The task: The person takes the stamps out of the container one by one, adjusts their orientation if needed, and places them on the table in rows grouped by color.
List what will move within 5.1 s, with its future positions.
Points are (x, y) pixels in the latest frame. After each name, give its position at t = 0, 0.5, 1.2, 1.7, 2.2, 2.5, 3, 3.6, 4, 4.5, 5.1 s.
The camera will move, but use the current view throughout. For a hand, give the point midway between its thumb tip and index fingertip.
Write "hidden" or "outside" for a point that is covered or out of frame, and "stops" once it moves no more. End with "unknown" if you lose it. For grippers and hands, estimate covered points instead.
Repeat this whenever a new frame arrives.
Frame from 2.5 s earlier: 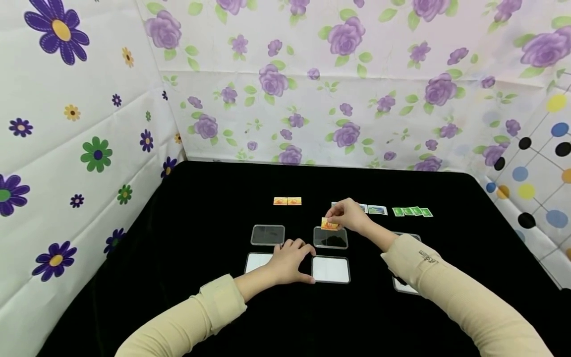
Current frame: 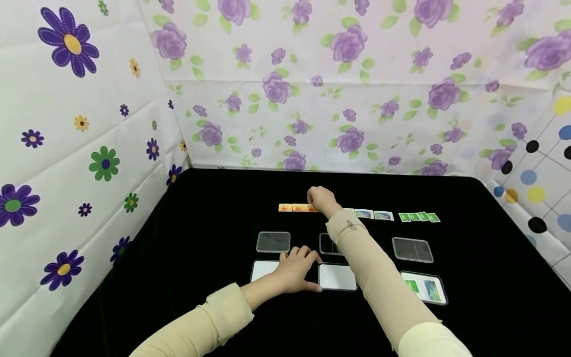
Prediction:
left hand: (318, 273) (317, 273) (317, 272) (318, 271) (318, 271) (318, 272) (319, 271) (325, 270) (331, 269) (344, 269) (362, 270)
right hand: (309, 201) (307, 200) (317, 199) (322, 205) (327, 210) (330, 213) (335, 216) (347, 218) (355, 223) (370, 228) (395, 239)

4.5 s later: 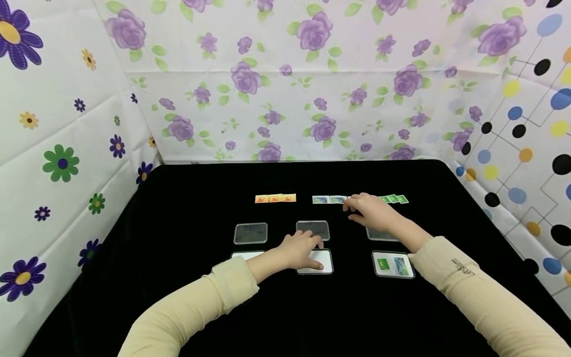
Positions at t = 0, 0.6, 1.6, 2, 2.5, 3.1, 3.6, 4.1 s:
left hand: (319, 255) (336, 255) (370, 254) (374, 253) (375, 257) stops
right hand: (342, 214) (366, 223) (395, 249) (396, 258) (403, 263) stops

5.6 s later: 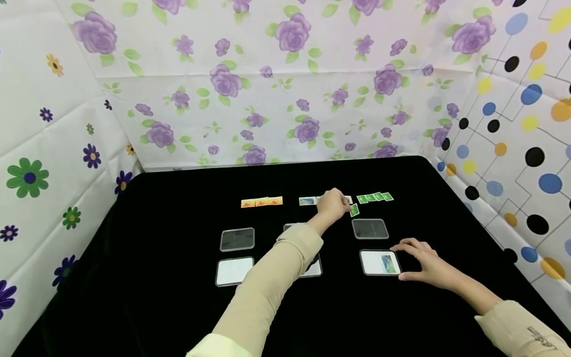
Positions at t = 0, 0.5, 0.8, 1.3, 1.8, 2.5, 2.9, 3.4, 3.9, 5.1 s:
left hand: (345, 208) (345, 200) (343, 196) (343, 193) (345, 192) (345, 191) (345, 191) (343, 190) (343, 191) (342, 196)

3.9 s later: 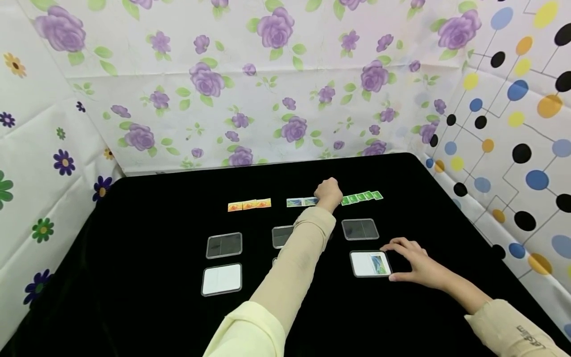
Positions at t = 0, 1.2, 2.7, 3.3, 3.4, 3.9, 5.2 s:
left hand: (332, 190) (331, 196) (360, 238) (370, 262) (370, 261) (370, 262) (367, 258)

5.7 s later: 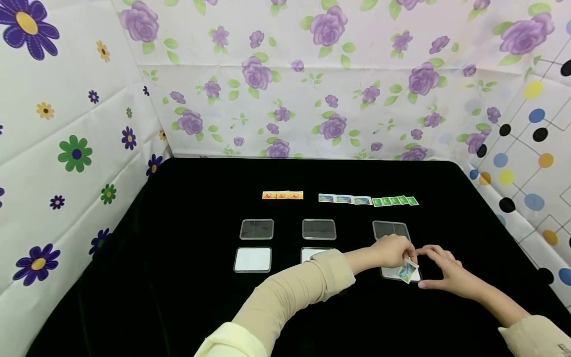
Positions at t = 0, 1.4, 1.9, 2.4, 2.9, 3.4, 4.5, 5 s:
blue landscape stamp: (408, 271) (392, 258) (391, 252) (365, 229) (341, 221) (316, 209) (308, 196) (309, 198)
left hand: (401, 260) (392, 257) (382, 247) (358, 225) (333, 217) (314, 204) (304, 192) (305, 193)

